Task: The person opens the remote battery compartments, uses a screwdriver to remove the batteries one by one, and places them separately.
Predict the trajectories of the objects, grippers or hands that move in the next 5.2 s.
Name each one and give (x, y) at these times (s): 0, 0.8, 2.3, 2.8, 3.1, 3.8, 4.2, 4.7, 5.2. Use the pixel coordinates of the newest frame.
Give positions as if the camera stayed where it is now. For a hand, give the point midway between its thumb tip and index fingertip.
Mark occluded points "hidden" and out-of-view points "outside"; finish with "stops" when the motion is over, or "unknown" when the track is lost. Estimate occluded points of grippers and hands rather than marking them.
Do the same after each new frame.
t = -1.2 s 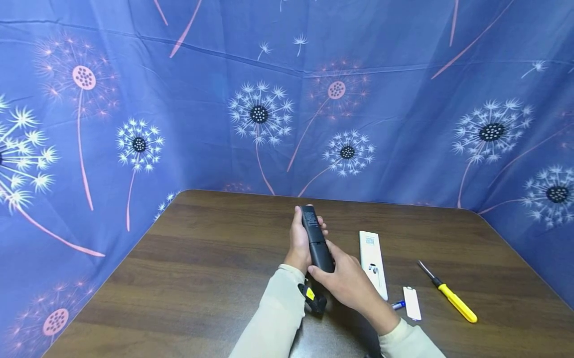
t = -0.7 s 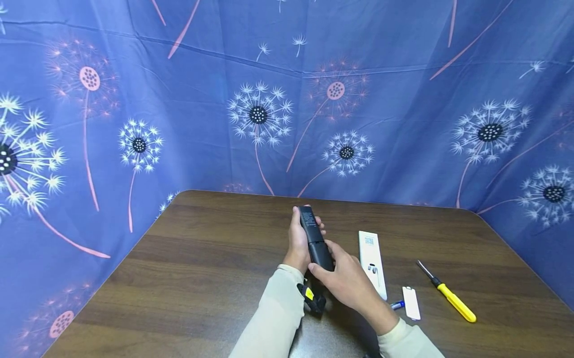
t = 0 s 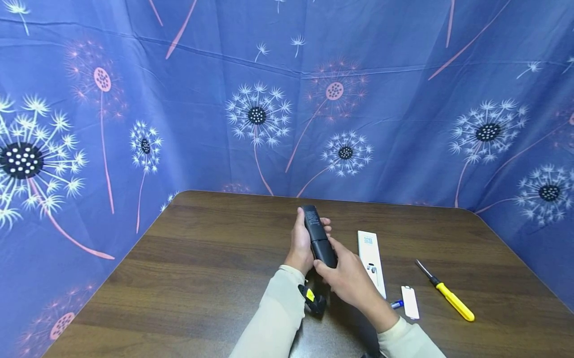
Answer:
black battery cover: (326, 254) (333, 262) (341, 289) (342, 300) (341, 305) (343, 309) (343, 308) (347, 318) (350, 319)
left hand: (318, 212) (313, 213) (306, 209) stops
right hand: (327, 249) (333, 260) (343, 293) (345, 307) (344, 314) (348, 319) (348, 318) (353, 303) (375, 291)

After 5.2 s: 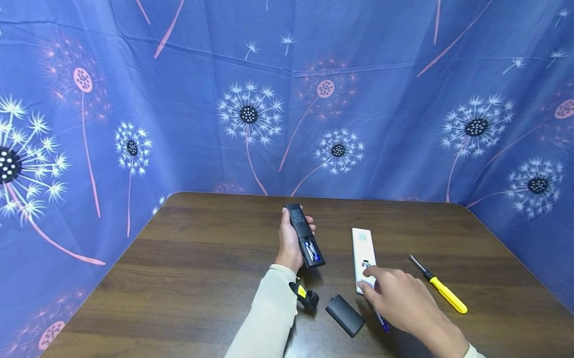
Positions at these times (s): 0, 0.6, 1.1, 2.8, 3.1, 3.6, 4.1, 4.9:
yellow-handled screwdriver: (438, 284) (438, 284) (438, 284) (437, 283) (435, 282) (430, 285) (423, 282) (411, 277)
right hand: (369, 286) (395, 280) (415, 278) (437, 282) (436, 283) (435, 288) unknown

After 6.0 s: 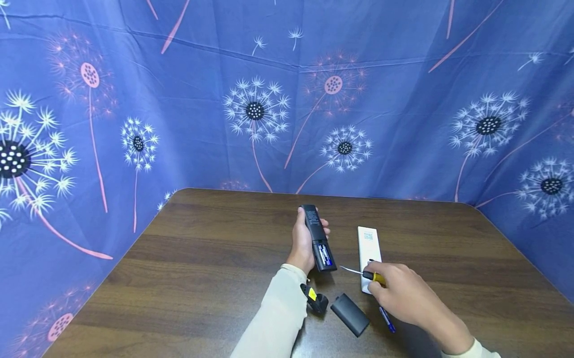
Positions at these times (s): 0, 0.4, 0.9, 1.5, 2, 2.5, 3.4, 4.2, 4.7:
yellow-handled screwdriver: (379, 278) (372, 278) (367, 277) (364, 276) (361, 276) (362, 275) (361, 275) (361, 276) (368, 278)
left hand: (314, 208) (316, 209) (318, 207) (324, 209) (329, 210) stops
right hand: (373, 281) (359, 279) (353, 277) (351, 278) (348, 279) (349, 278) (349, 281) (350, 281) (356, 280)

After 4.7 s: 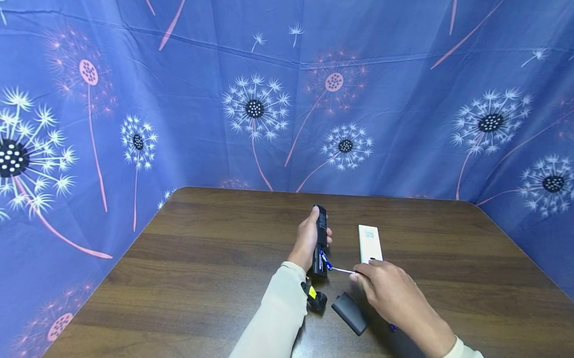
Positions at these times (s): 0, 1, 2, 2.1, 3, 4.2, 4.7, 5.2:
yellow-handled screwdriver: (369, 276) (374, 282) (376, 280) (376, 278) (366, 267) (360, 260) stops
blue and silver battery: (326, 261) (331, 267) (342, 292) stops
right hand: (357, 278) (363, 284) (363, 282) (363, 280) (355, 266) (352, 259) stops

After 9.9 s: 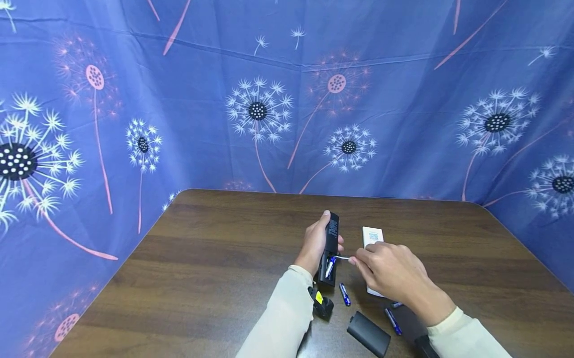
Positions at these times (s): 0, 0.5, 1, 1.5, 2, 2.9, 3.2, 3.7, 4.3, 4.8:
yellow-handled screwdriver: (369, 263) (371, 263) (375, 266) (379, 270) (382, 276) stops
blue and silver battery: (330, 267) (333, 267) (335, 267) (338, 270) (339, 273) (340, 276) (340, 277) (340, 277) (354, 288) (354, 288)
right hand: (366, 267) (366, 265) (368, 269) (373, 275) (375, 279) (379, 287) stops

